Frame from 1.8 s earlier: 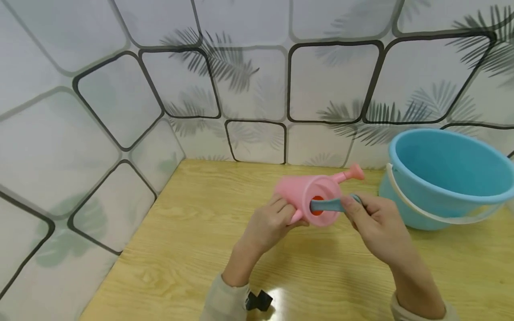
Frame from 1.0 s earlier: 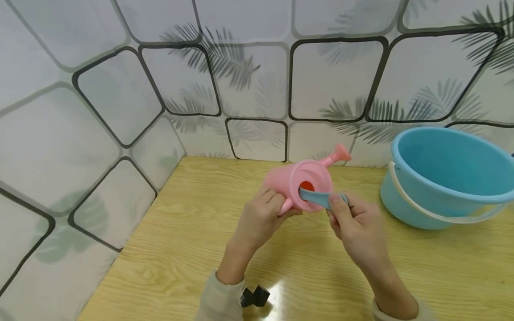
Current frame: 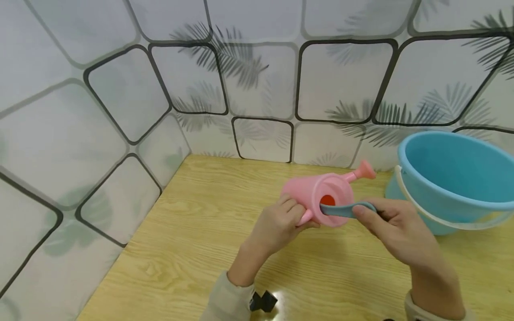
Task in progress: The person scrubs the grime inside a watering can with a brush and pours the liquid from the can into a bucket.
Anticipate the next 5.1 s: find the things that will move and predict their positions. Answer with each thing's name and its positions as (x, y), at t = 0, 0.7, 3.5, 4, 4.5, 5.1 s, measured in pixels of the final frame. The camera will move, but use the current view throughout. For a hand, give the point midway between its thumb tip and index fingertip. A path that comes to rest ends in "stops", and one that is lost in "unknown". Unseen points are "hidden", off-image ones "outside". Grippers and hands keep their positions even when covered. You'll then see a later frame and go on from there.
pink watering can: (318, 196) (329, 207) (320, 195) stops
blue brush: (338, 210) (346, 223) (343, 202) (348, 203) (343, 203) (341, 202)
left hand: (310, 224) (320, 233) (314, 224) stops
right hand: (354, 218) (353, 235) (358, 212) (360, 212) (354, 211) (342, 210)

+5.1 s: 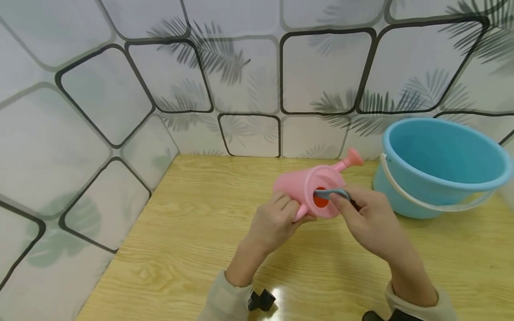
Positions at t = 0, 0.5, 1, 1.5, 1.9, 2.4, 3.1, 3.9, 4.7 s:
blue brush: (326, 193) (319, 210) (323, 195) (320, 196) (318, 195) (323, 198) (325, 200) (326, 202) (327, 198)
right hand: (327, 201) (326, 214) (334, 203) (329, 203) (331, 203) (336, 206) unknown

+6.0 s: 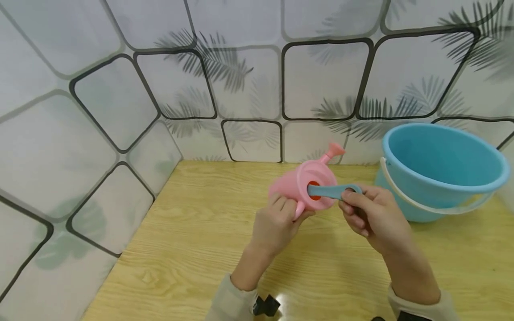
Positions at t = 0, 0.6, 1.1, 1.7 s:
pink watering can: (304, 186) (308, 189) (307, 186) (314, 191)
left hand: (304, 214) (308, 215) (310, 216) (316, 218)

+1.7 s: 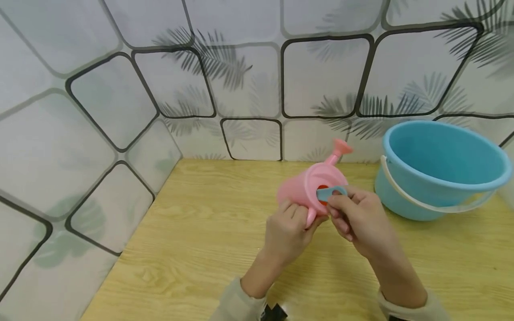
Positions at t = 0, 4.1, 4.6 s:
pink watering can: (313, 190) (316, 205) (318, 206)
blue brush: (326, 194) (333, 212) (333, 215)
left hand: (315, 218) (305, 227) (306, 230)
right hand: (333, 203) (335, 215) (336, 218)

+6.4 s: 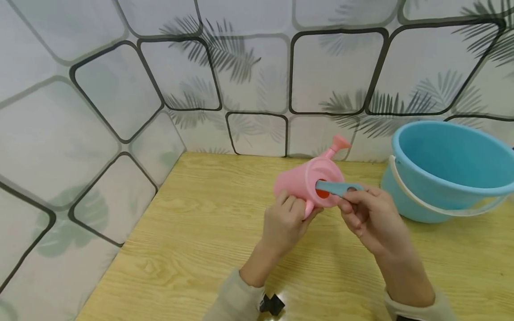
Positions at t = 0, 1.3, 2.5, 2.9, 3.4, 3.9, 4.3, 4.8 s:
pink watering can: (310, 184) (314, 184) (318, 188) (329, 198) (324, 195) (322, 193) (321, 194) (322, 198)
blue brush: (333, 188) (329, 192) hidden (344, 207) (343, 204) (340, 196) stops
left hand: (313, 211) (314, 212) (314, 217) (316, 224) (313, 220) stops

